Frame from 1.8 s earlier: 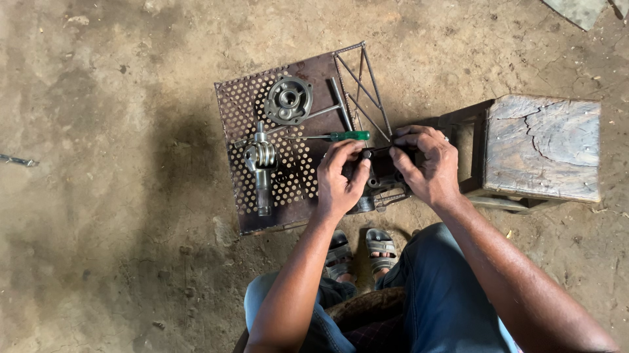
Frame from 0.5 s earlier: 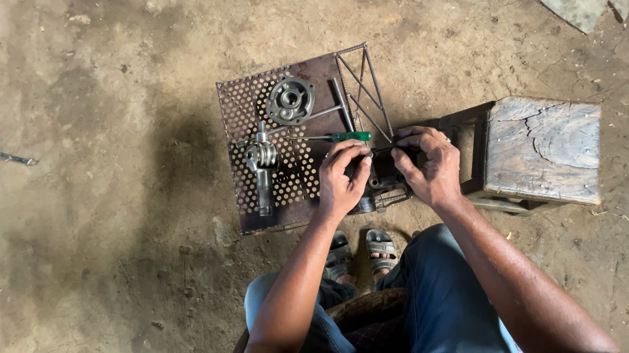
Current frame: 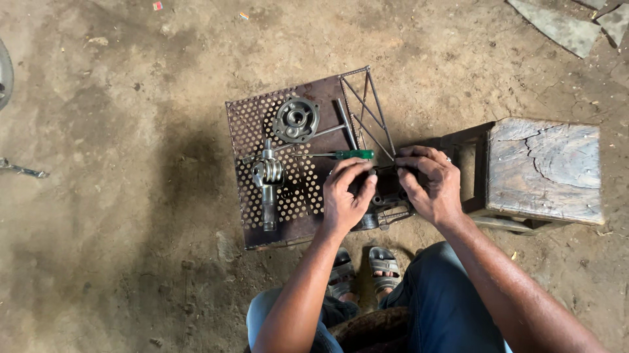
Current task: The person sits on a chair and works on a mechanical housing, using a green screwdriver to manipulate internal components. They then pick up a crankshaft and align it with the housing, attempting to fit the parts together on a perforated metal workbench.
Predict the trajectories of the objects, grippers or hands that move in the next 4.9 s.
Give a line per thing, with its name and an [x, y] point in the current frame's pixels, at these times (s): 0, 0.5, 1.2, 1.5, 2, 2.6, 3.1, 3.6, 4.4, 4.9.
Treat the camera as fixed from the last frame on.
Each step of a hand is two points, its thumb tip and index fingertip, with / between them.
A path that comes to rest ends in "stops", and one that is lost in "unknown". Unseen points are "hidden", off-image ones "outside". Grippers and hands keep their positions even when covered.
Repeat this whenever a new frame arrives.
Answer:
right hand: [402, 172]/[401, 160] [397, 172]/[402, 163] [400, 172]/[403, 160] [401, 172]/[403, 161] [413, 163]/[408, 156] [406, 171]/[406, 159] [402, 174]/[404, 163] stops

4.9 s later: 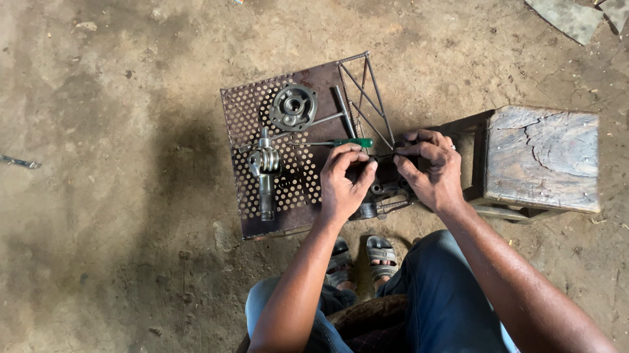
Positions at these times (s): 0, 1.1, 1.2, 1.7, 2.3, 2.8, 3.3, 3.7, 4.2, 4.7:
left hand: [372, 164]/[365, 156] [372, 165]/[365, 156] [371, 163]/[366, 157] [371, 163]/[366, 157] [371, 163]/[366, 157] [371, 163]/[366, 158] [372, 162]/[366, 158] [373, 163]/[366, 158] [373, 163]/[367, 157] [290, 146]/[287, 139]

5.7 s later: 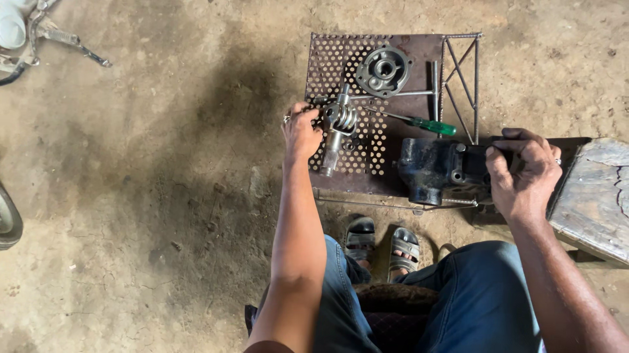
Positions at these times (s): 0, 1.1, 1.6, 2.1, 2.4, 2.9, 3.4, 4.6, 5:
small dark bolt: hidden hidden [313, 96] [457, 154] [475, 157] [483, 175] [479, 180] [499, 170] [500, 162]
left hand: [319, 130]/[319, 111] [317, 132]/[319, 118] [310, 98]/[309, 92] [441, 148]/[448, 143] [462, 163]/[463, 149] [432, 196]/[435, 185] [465, 207]/[468, 191] [434, 188]/[437, 176] [435, 187]/[437, 176]
right hand: [494, 158]/[499, 152] [495, 156]/[502, 154] [492, 158]/[500, 150] [465, 173]/[473, 157] [471, 168]/[481, 148] [485, 183]/[494, 165] [492, 184]/[488, 168] [502, 173]/[507, 162] [499, 172]/[507, 158]

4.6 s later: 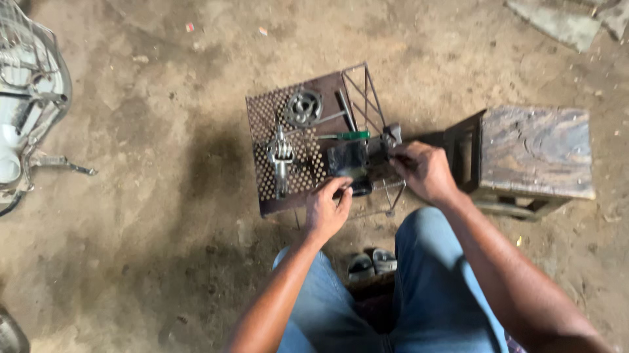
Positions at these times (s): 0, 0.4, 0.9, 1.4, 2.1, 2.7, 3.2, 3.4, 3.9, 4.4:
left hand: [350, 186]/[349, 177] [351, 186]/[350, 176] [376, 174]/[361, 132] stops

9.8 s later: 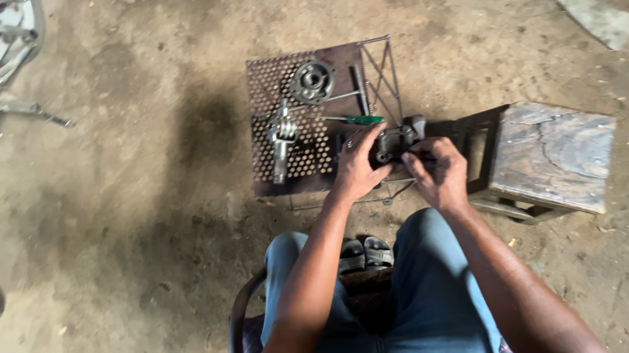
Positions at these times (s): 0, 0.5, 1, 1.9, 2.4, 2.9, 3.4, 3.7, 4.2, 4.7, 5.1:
small dark bolt: hidden hidden hidden hidden hidden [265, 147] [378, 156] [381, 156] stops
left hand: [393, 166]/[383, 121] [278, 149]/[265, 143] [301, 161]/[286, 160] [275, 153]/[273, 143] [278, 148]/[274, 143] [271, 144]/[265, 143] [376, 158]/[372, 150] [379, 159]/[375, 151] [386, 159]/[378, 150] stops

